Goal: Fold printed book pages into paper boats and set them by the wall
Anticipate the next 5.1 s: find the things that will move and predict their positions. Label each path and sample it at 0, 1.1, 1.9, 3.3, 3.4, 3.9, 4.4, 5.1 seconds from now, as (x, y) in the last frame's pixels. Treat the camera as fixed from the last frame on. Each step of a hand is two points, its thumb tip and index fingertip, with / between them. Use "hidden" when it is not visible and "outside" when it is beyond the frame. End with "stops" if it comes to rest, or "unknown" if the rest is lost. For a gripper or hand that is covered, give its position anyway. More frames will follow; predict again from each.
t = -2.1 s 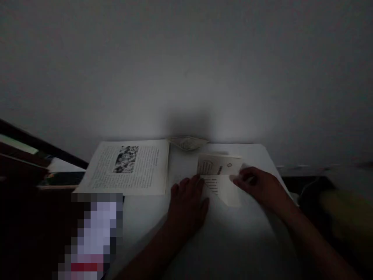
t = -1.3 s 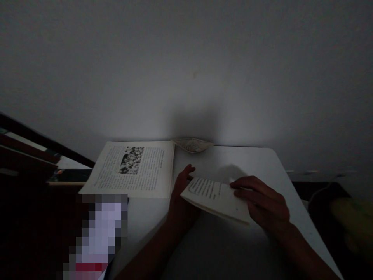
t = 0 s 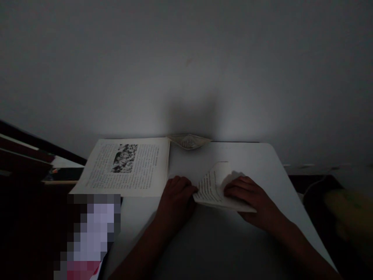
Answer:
folded printed book page: (219, 189) (214, 174) stops
left hand: (194, 196)/(198, 192) (197, 187)/(192, 189) (212, 195)/(205, 197) (210, 196)/(203, 198) (210, 196)/(203, 196) (208, 196)/(202, 197) (205, 197)/(200, 201) (204, 195)/(198, 197)
right hand: (232, 205)/(224, 197) (228, 183)/(233, 168) (217, 190)/(233, 162) (243, 177)/(244, 166) (228, 186)/(226, 181) (220, 188)/(221, 187) stops

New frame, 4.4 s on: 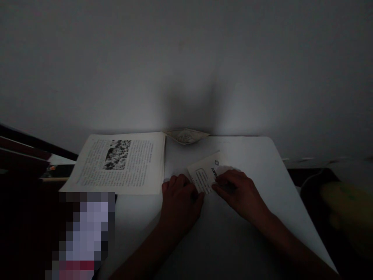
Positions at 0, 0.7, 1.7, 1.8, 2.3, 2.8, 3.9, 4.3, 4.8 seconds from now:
folded printed book page: (209, 172) (209, 171) (210, 172) (210, 171) (212, 172) (210, 171) (210, 172) (212, 175) (214, 179)
left hand: (201, 194)/(197, 198) (201, 192)/(194, 193) (203, 194)/(203, 188) (203, 194)/(204, 188) (204, 195)/(209, 190) (203, 194)/(211, 183) (204, 195)/(207, 179) (203, 193)/(204, 175) (197, 185)/(195, 168)
right hand: (216, 186)/(217, 184) (217, 183)/(218, 182) (215, 187)/(218, 182) (220, 184)/(223, 182) (235, 175)/(235, 174) (215, 186)/(214, 187) (216, 152)/(218, 149) (218, 172)/(220, 167) (225, 166)/(223, 162)

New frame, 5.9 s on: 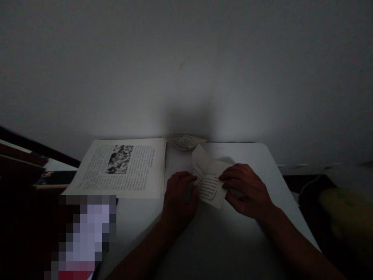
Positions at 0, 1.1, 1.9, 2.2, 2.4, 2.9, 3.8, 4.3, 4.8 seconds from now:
folded printed book page: (209, 178) (205, 170) (206, 171) (209, 168) (212, 167) stops
left hand: (195, 187)/(197, 179) (192, 185)/(196, 180) (197, 190)/(199, 186) (200, 192)/(204, 188) (214, 207)/(218, 188) (213, 211)/(215, 190) (216, 213)/(215, 191) (217, 211)/(213, 189) (217, 210)/(208, 186)
right hand: (228, 190)/(225, 189) (215, 192)/(211, 191) (217, 179)/(217, 172) (218, 176)/(218, 172) (219, 176)/(219, 172) (221, 172)/(221, 172) stops

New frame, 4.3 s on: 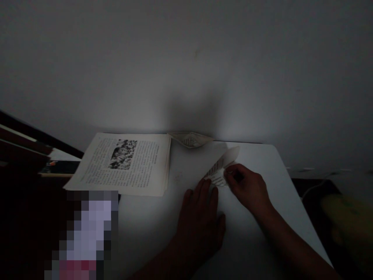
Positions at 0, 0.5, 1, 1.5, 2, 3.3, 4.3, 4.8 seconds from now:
folded printed book page: (220, 170) (220, 170) (220, 170) (221, 172) (221, 171) (220, 173) (223, 172) (229, 172)
left hand: (222, 214)/(219, 191) (222, 213)/(214, 187) (219, 202)/(216, 182) (214, 200)/(213, 182) (215, 206)/(211, 184) stops
right hand: (227, 173)/(227, 172) (227, 173)/(227, 173) (227, 173)/(227, 172) (227, 173)/(227, 172) (228, 173)/(227, 172) (228, 173)/(227, 172) (230, 186)/(232, 179) (246, 170)/(247, 163)

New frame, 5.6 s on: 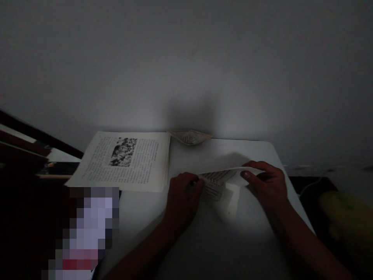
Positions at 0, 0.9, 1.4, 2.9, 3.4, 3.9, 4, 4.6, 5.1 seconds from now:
folded printed book page: (223, 187) (214, 201) (215, 214) (224, 212) (217, 196) (218, 205) (221, 215) (221, 220) (233, 205)
left hand: (201, 182)/(200, 183) (202, 188)/(204, 191) (206, 193)/(206, 195) (210, 192)/(213, 192) (199, 186)/(205, 186) (205, 184)/(209, 186) (214, 192)/(216, 194) (212, 197)/(213, 198) (207, 197)/(209, 200)
right hand: (241, 173)/(244, 169) (232, 186)/(230, 187) (223, 202)/(222, 205) (218, 193)/(223, 201) (229, 182)/(231, 192) (228, 185)/(224, 179) (218, 199)/(216, 195) (218, 197)/(216, 197) (246, 188)/(246, 188)

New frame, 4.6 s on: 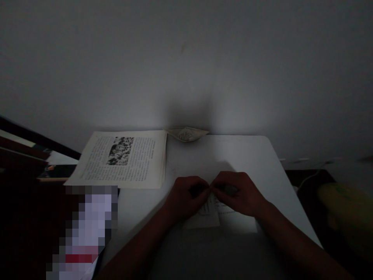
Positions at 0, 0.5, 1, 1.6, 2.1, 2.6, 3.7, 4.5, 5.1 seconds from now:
folded printed book page: (217, 212) (228, 198) (232, 195) (226, 193) (223, 190) (211, 180) stops
left hand: (208, 191)/(210, 192) (204, 192)/(206, 194) (199, 186)/(199, 188) (201, 183)/(198, 183) (215, 214)/(219, 180) (207, 203)/(206, 182) (206, 198)/(206, 182) (206, 201)/(206, 181) (204, 193)/(205, 182)
right hand: (214, 191)/(212, 191) (240, 181)/(239, 180) (241, 171)/(240, 170) (234, 168)/(232, 166) (221, 169)/(219, 158) (219, 194)/(214, 175) (222, 197)/(210, 173) (221, 198)/(213, 171) (221, 199)/(212, 178)

